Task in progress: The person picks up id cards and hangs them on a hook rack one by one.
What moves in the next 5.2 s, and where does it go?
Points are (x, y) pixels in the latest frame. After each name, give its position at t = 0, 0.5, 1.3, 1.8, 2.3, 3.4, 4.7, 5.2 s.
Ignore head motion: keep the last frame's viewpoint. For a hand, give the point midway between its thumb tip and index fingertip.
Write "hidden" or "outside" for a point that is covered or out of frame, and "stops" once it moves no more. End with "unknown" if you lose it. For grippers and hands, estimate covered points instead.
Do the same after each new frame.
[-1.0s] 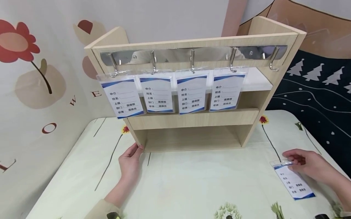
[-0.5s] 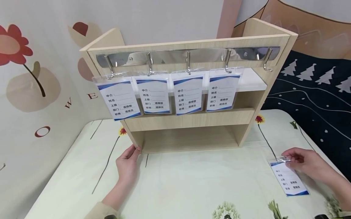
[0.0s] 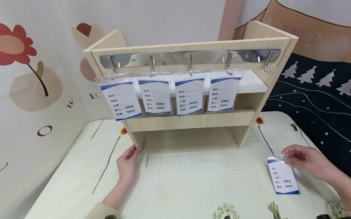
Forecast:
blue and white ID card in clear holder: (283, 176) (274, 167) (266, 152) (262, 139) (259, 127) (256, 106) (259, 102) (262, 96)
right hand: (280, 158) (275, 152) (273, 139) (271, 127) (269, 114) (267, 88) (274, 81) (279, 74)

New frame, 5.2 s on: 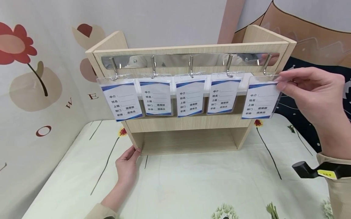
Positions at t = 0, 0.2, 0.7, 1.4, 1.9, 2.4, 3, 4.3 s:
blue and white ID card in clear holder: (261, 99) (262, 98) (265, 100) (265, 102) (265, 102) (264, 102) (257, 96) (255, 93)
right hand: (277, 77) (278, 75) (280, 76) (278, 76) (278, 76) (278, 75) (271, 76) (274, 108)

